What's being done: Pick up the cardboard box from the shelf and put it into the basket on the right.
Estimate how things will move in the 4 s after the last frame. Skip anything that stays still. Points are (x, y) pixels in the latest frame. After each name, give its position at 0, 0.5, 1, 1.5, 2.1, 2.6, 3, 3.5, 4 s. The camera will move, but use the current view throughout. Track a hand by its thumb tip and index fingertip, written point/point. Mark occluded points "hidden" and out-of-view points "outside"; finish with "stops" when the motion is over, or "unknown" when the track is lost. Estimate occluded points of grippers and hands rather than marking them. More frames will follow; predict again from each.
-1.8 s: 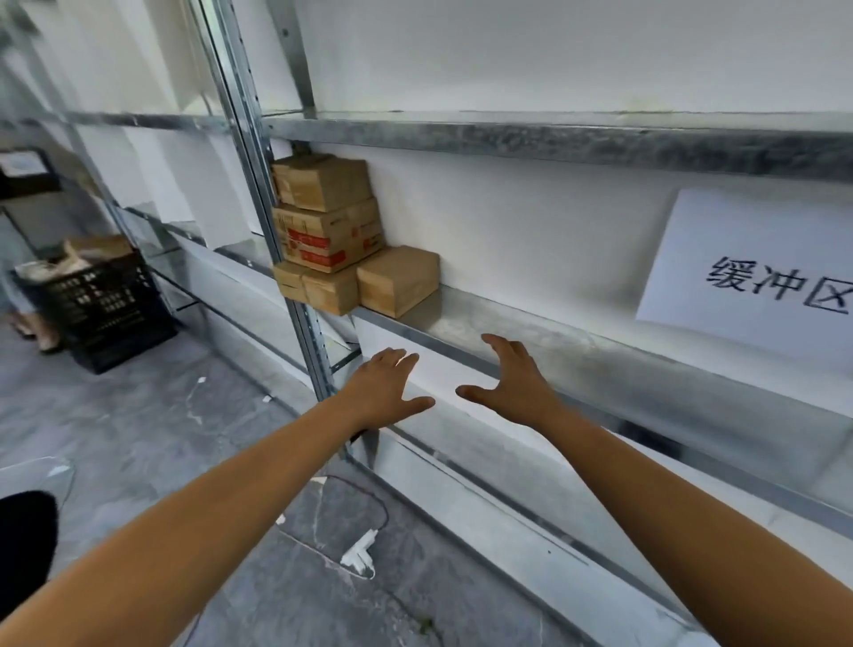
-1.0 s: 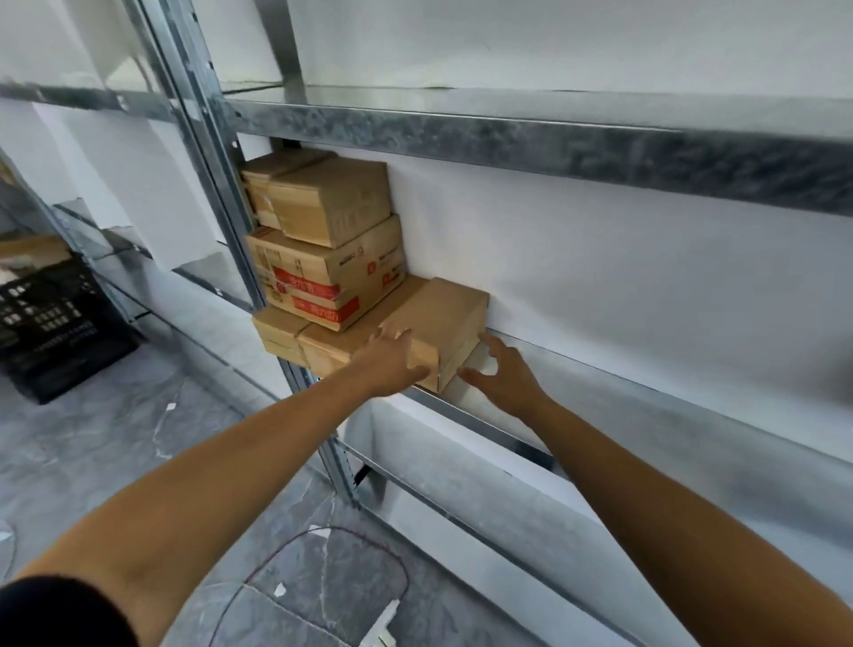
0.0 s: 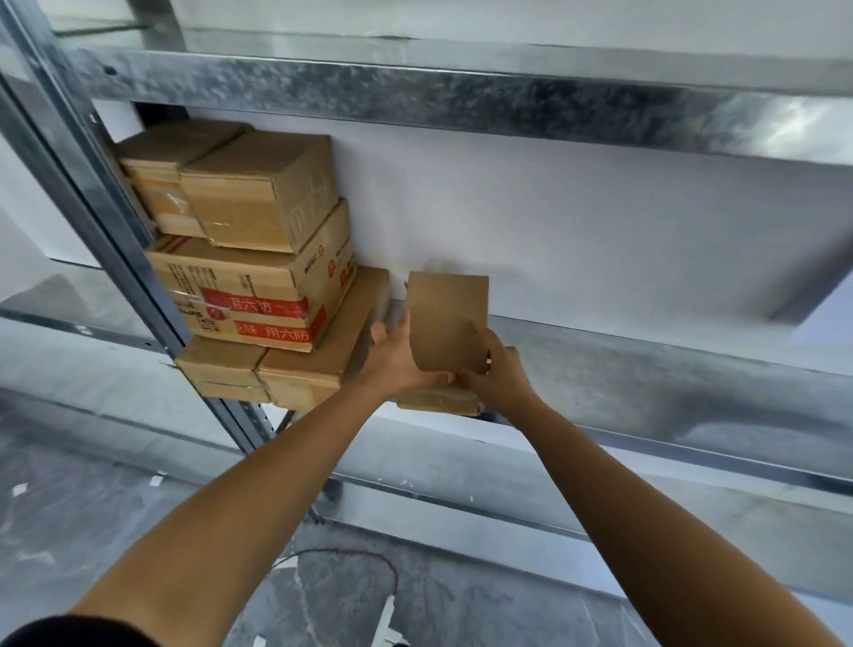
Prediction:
cardboard box with blue note and barcode label: (446, 336) (564, 369) outside outside outside hidden hidden hidden hidden
left hand: (460, 376)/(413, 295) (572, 421)/(509, 315) outside/(832, 515) outside outside unknown
right hand: (459, 368)/(475, 318) (593, 398)/(651, 343) outside outside unknown

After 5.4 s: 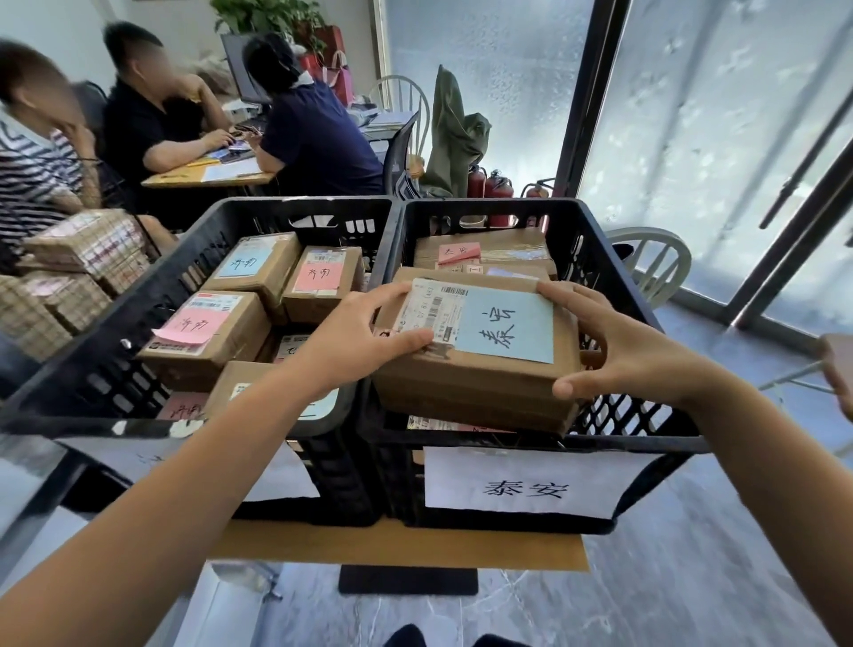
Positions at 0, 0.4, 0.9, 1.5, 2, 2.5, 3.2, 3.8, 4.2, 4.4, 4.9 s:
cardboard box with blue note and barcode label: (480, 347) (471, 362) (468, 355) (473, 323) (453, 318) (513, 360) (480, 378) (470, 391) (478, 395) (480, 402) (481, 401)
flat cardboard box with blue note and pale label: (514, 273) (514, 273) (514, 273) (539, 285) (560, 295) (550, 287) (541, 307) stops
left hand: (434, 329)/(419, 277) (438, 356)/(416, 297) (441, 353)/(415, 285) (418, 361)/(412, 252) (402, 366)/(406, 246) (450, 407)/(463, 302) (420, 416)/(459, 328) (429, 413)/(447, 348) (466, 422)/(489, 354) (468, 429)/(492, 358) (456, 422)/(479, 363)
right hand: (557, 402)/(525, 284) (541, 391)/(502, 298) (533, 344)/(515, 279) (540, 287)/(539, 250) (529, 378)/(522, 320) (568, 361)/(562, 322) (555, 339)/(549, 311) (501, 405)/(480, 345) (516, 416)/(509, 348) (518, 429)/(506, 353) (525, 394)/(514, 353)

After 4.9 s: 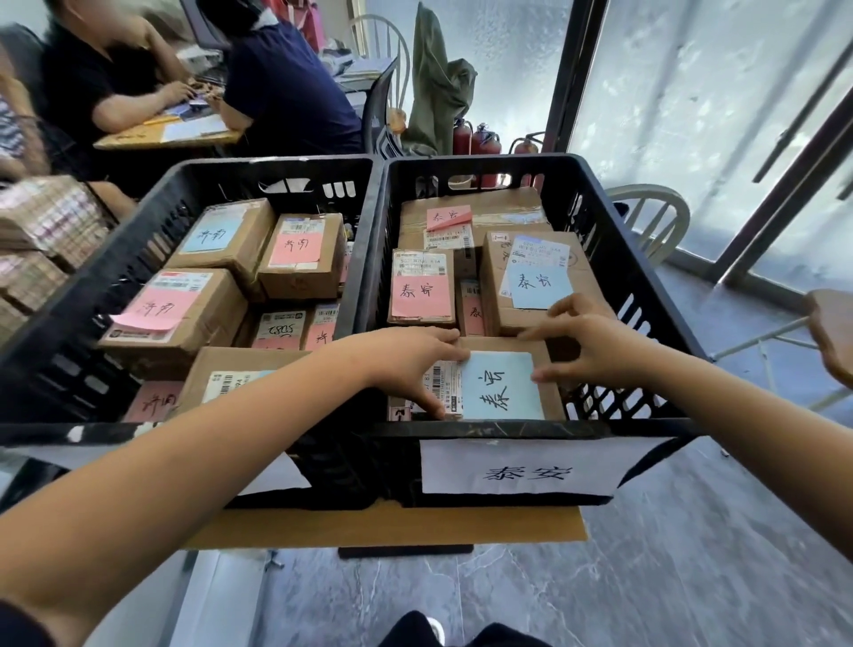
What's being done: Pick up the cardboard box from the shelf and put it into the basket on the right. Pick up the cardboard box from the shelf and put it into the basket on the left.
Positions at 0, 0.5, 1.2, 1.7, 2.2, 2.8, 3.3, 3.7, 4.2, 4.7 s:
flat cardboard box with blue note and pale label: (540, 282) (541, 277) (502, 279) (503, 278) (532, 289) hidden hidden hidden hidden hidden
left hand: (454, 407)/(476, 342) (534, 315)/(507, 273) (498, 325)/(471, 271) (492, 323)/(471, 268) (373, 342)/(332, 290) unknown
right hand: (527, 374)/(513, 329) (549, 301)/(577, 264) (512, 306)/(536, 264) (498, 314)/(513, 267) (381, 331)/(378, 271) outside unknown

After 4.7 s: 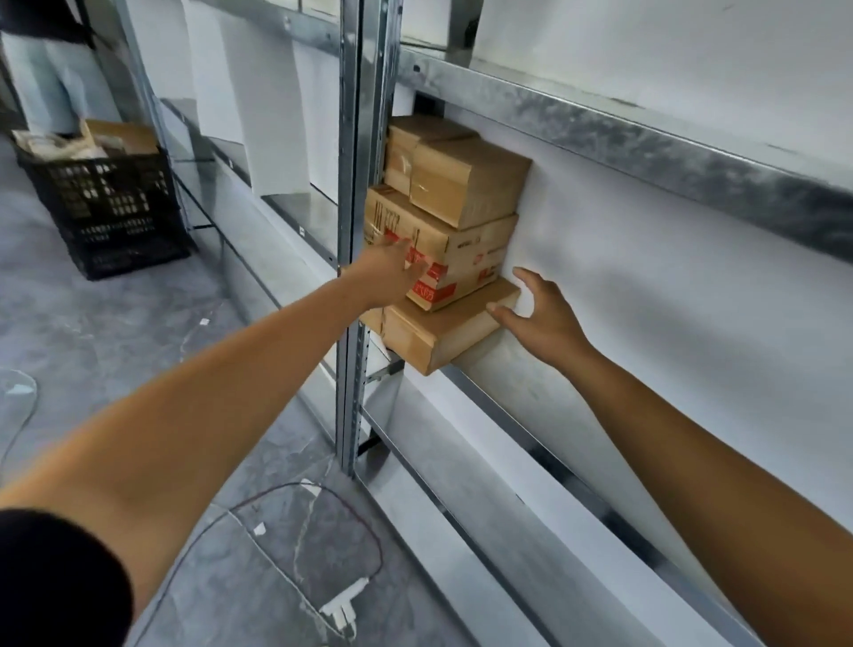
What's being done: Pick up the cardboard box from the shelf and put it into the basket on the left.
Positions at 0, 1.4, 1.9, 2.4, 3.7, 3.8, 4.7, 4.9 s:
small cardboard box with pink note and handwritten white label: (468, 181) (486, 192) (595, 288) outside hidden hidden hidden hidden
left hand: (426, 261)/(414, 250) (469, 166)/(456, 159) (592, 286)/(563, 258) outside/(815, 484) unknown
right hand: (486, 301)/(513, 264) (489, 189)/(511, 177) (621, 314)/(638, 318) outside unknown

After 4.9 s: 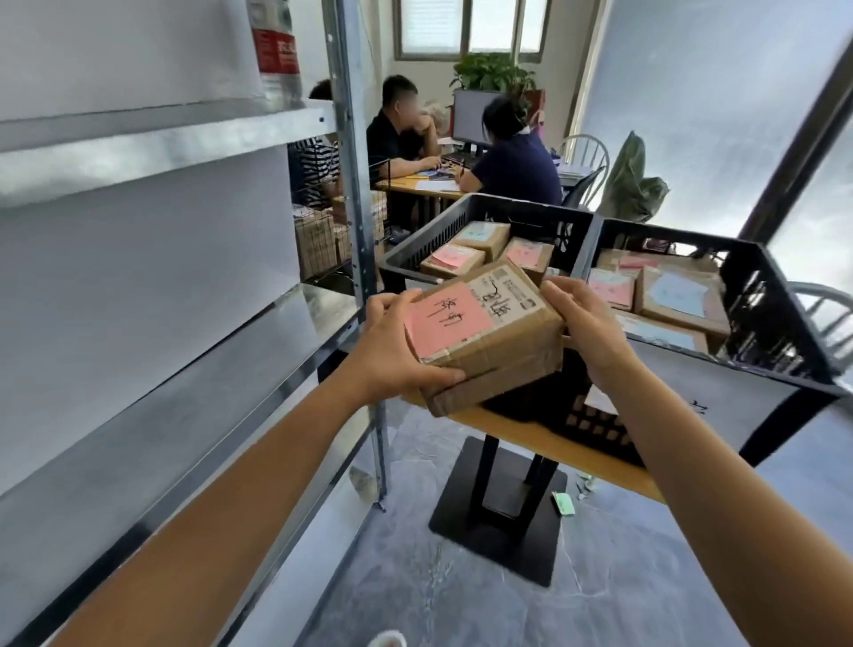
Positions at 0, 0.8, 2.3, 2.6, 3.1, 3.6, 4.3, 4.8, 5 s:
small cardboard box with pink note and handwritten white label: (482, 334) (517, 222) (505, 279) stops
left hand: (462, 375)/(424, 282) (500, 236)/(493, 191) (485, 276)/(481, 273) (488, 279)/(492, 275) (490, 275)/(493, 262) (487, 282)/(491, 272) (476, 262)/(470, 248) (391, 313)/(368, 298) (301, 363)/(265, 339)
right hand: (542, 280)/(535, 280) (534, 185)/(566, 195) (511, 282)/(515, 284) (506, 282)/(528, 278) (501, 284)/(521, 259) (495, 286)/(513, 269) (482, 279)/(494, 249) (410, 312)/(404, 265) (327, 346)/(312, 285)

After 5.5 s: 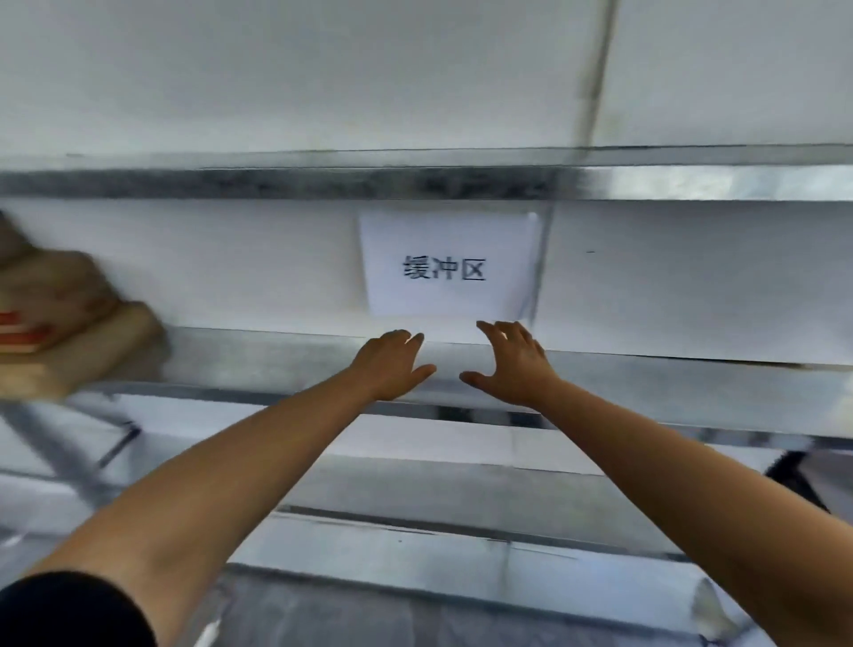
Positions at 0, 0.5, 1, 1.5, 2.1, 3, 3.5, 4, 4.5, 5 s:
small worn cardboard box with tape and pink note: (11, 237) (11, 237) (11, 237) (11, 237) outside outside outside (134, 306) (312, 389) (465, 458)
left hand: (433, 364)/(421, 329) (140, 401)/(118, 378) (18, 332)/outside outside outside outside outside (89, 328)/(65, 253) (242, 391)/(261, 363) (397, 475)/(413, 366)
right hand: (458, 373)/(479, 317) (184, 383)/(203, 330) (49, 324)/(65, 278) outside/(8, 236) outside outside outside (74, 303)/(120, 253) (273, 413)/(287, 393) (428, 482)/(471, 432)

